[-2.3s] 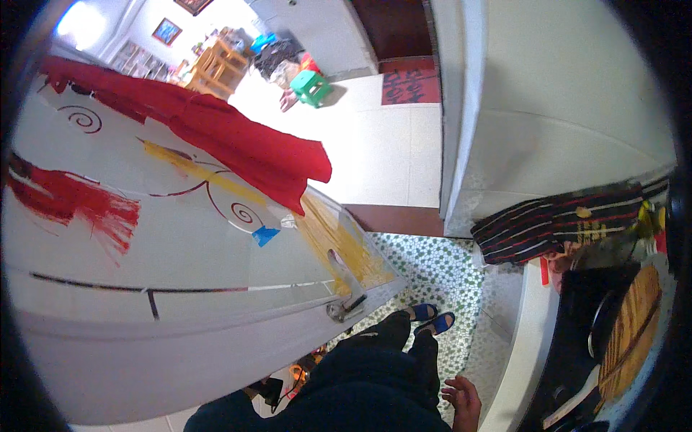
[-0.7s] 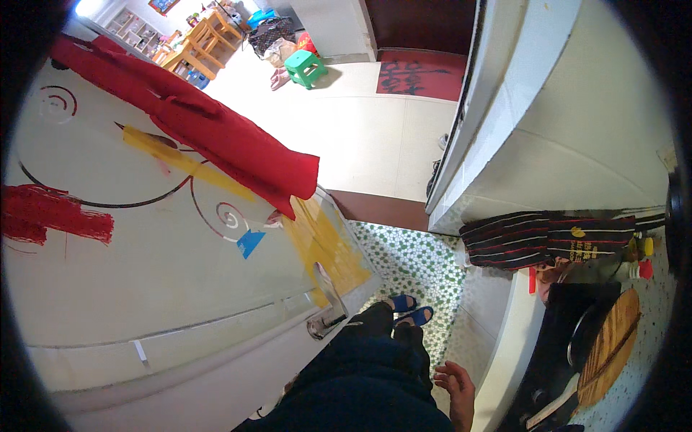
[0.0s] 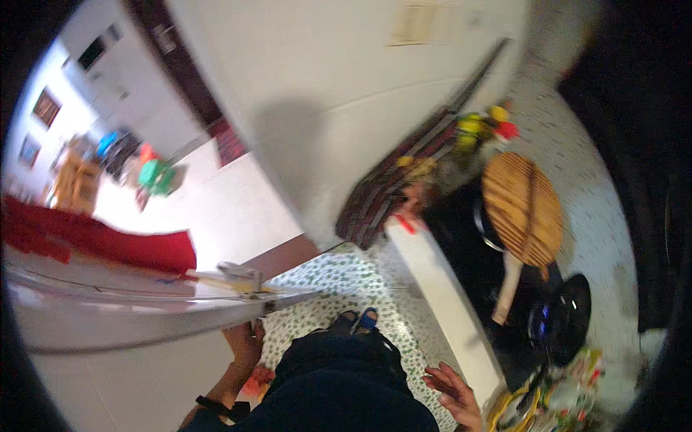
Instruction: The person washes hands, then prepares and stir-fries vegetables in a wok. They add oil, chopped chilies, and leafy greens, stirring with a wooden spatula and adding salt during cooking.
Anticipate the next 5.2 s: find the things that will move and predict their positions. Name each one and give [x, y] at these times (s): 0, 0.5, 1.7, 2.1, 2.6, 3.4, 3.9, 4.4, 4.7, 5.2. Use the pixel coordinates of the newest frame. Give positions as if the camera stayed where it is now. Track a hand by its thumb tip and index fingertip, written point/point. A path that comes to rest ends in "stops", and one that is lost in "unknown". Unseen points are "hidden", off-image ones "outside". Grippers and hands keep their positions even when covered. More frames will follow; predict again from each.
white door with painted glass panel: [141, 294] [203, 129] [191, 131] [184, 138] [197, 136] [191, 237] stops
metal skimmer ladle: hidden [514, 413] [514, 413] [514, 413] [514, 413] [514, 413] [514, 413] [523, 422] [550, 419] [589, 397]
chopped red chilies: hidden [504, 413] [504, 413] [504, 413] [504, 413] [504, 413] [504, 413] [515, 421] [541, 420] [584, 397]
left hand: [255, 326]/[248, 317] [252, 205]/[241, 196] [247, 175]/[237, 175] [247, 178]/[237, 171] [247, 173]/[237, 174] [312, 275]/[316, 269] [523, 381]/[511, 381] [534, 376]/[529, 378] [534, 377]/[527, 383] [368, 367]/[365, 366]

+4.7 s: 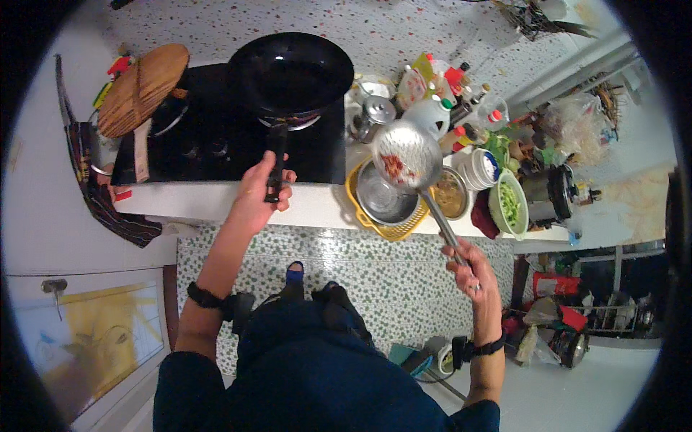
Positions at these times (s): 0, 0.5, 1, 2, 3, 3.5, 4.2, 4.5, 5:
metal skimmer ladle: [407, 154] [423, 80] [399, 30] [428, 113] [353, 4] [320, 6] [336, 29] [389, 127] [384, 186]
chopped red chilies: [395, 166] [409, 86] [388, 42] [303, 85] stops
left hand: [265, 152]/[284, 162] [235, 298]/[237, 298] [246, 329]/[248, 331] [301, 349]/[301, 349] [308, 331]/[304, 327] [310, 356]/[311, 356] [306, 348]/[306, 345] [303, 348]/[303, 345] [303, 332]/[304, 328]
right hand: [461, 248]/[446, 235] [490, 171]/[469, 163] [441, 119]/[435, 105] [476, 203]/[470, 195] [402, 107]/[402, 81] [381, 94]/[380, 70] [395, 116]/[390, 96] [456, 193]/[454, 189] [437, 233]/[426, 239]

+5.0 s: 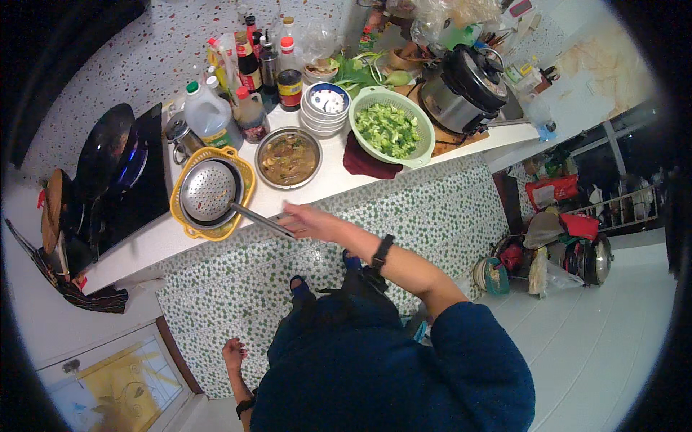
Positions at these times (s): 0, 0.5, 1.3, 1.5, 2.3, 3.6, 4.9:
pale green plastic colander: [391, 127] [393, 127] [306, 287] [245, 330] hidden [138, 365] [83, 318]
wooden spatula: hidden hidden hidden hidden hidden [103, 133] [100, 167]
chopped broccoli: [387, 131] [390, 132] [306, 286] [248, 329] hidden [150, 355] [107, 307]
chopped red chilies: [122, 149] [122, 149] [122, 149] [122, 149] [122, 149] [122, 149] [89, 179]
left hand: [237, 343]/[238, 340] [270, 326]/[270, 323] [268, 343]/[248, 329] [252, 383]/[241, 372] [291, 355]/[283, 353] [175, 394]/[175, 387] [107, 355]/[109, 343]
right hand: [283, 209]/[279, 220] [407, 161]/[402, 160] [372, 199]/[362, 208] [389, 75]/[386, 75] [400, 40]/[395, 39] [167, 175]/[162, 148] [102, 160]/[108, 152]

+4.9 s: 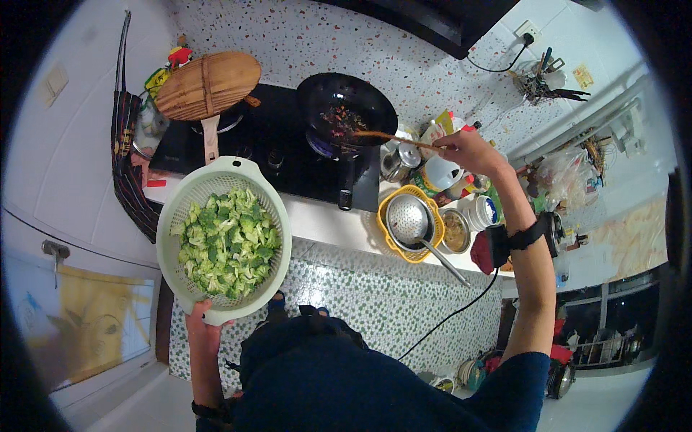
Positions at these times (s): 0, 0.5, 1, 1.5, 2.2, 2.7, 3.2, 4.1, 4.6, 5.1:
pale green plastic colander: [224, 241] [225, 256] [275, 100] [347, 59] [345, 57] [393, 110] [514, 246] [505, 243] stops
wooden spatula: [395, 138] [384, 145] [395, 125] [406, 136] [387, 124] [373, 131] [360, 139] [360, 139] [387, 115] [368, 113]
chopped broccoli: [226, 244] [227, 254] [266, 103] [345, 97] [346, 117] [346, 117] [346, 117] [346, 117] [342, 120] [339, 104]
chopped red chilies: [343, 121] [346, 114] [356, 126] hidden hidden hidden hidden hidden hidden hidden
left hand: [205, 303]/[205, 286] [216, 318]/[214, 300] [245, 137]/[238, 123] [311, 89]/[332, 53] [300, 86]/[315, 50] [333, 144]/[325, 119] [386, 244]/[377, 227] [293, 181]/[304, 185] [352, 161]/[350, 169] [353, 165]/[352, 171]
right hand: [438, 153]/[433, 148] [413, 157]/[408, 151] [423, 169]/[423, 160] [423, 174]/[422, 170] [397, 156]/[397, 157] [423, 172]/[405, 159] [505, 265]/[500, 262] [506, 217]/[488, 212] [402, 143]/[404, 134] [406, 126]/[405, 124]

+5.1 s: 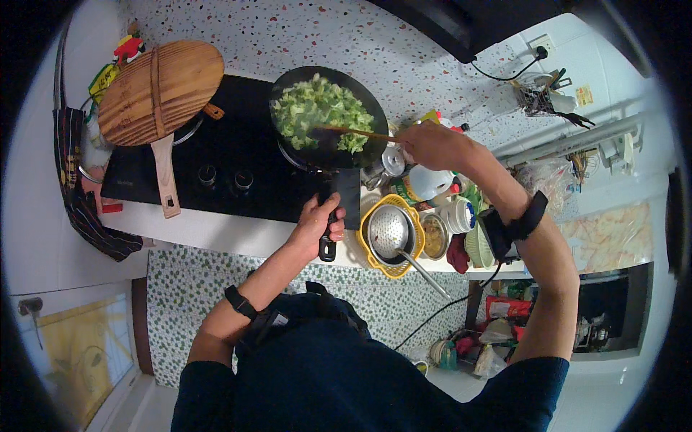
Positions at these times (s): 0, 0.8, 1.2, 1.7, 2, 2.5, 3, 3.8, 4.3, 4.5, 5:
wooden spatula: [362, 133] [380, 129] [388, 124] [353, 98] [401, 131] [416, 127] [389, 91] [384, 159] [393, 103] [387, 98] [354, 104]
chopped broccoli: [322, 113] [328, 128] [324, 124] [323, 131] [323, 128] [317, 115] [316, 118] [323, 124] [317, 113] [316, 117] [319, 123]
right hand: [407, 155]/[405, 149] [450, 155]/[427, 137] [441, 136]/[429, 136] [413, 116]/[398, 104] [480, 161]/[457, 138] [467, 139]/[458, 143] [433, 104]/[425, 103] [447, 173]/[435, 162] [433, 114]/[426, 118] [441, 106]/[434, 108] [420, 115]/[404, 102]

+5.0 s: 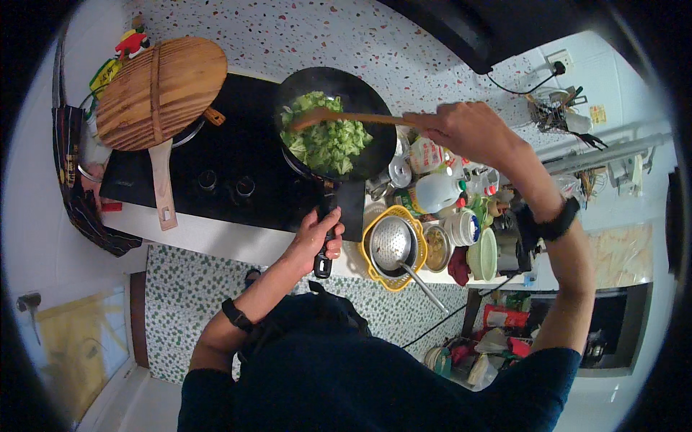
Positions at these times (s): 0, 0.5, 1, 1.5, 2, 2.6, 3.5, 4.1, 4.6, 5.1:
black wok: [336, 124] [349, 130] [358, 137] [359, 138] [361, 139] [356, 137] [380, 134] [350, 135] [342, 127] [337, 126]
wooden spatula: [362, 117] [392, 181] [391, 167] [405, 216] [385, 214] [357, 148] [362, 122] [330, 133] [441, 140] [354, 95]
chopped broccoli: [324, 133] [359, 145] [378, 163] [408, 186] [395, 171] [349, 142] [376, 145] [346, 142] [338, 133] [329, 132]
left hand: [338, 211]/[340, 213] [331, 207]/[334, 209] [308, 192]/[322, 198] [308, 190]/[325, 197] [312, 195]/[325, 199] [335, 226]/[326, 235] [360, 228]/[349, 237] [326, 230]/[320, 234] [327, 209]/[330, 216] [334, 214]/[333, 217]
right hand: [432, 133]/[416, 117] [430, 214]/[425, 205] [384, 212]/[392, 191] [394, 268]/[401, 247] [385, 269]/[388, 250] [340, 214]/[341, 207] [334, 223]/[336, 215] [322, 222]/[322, 215] [483, 166]/[481, 171] [416, 108]/[400, 94]

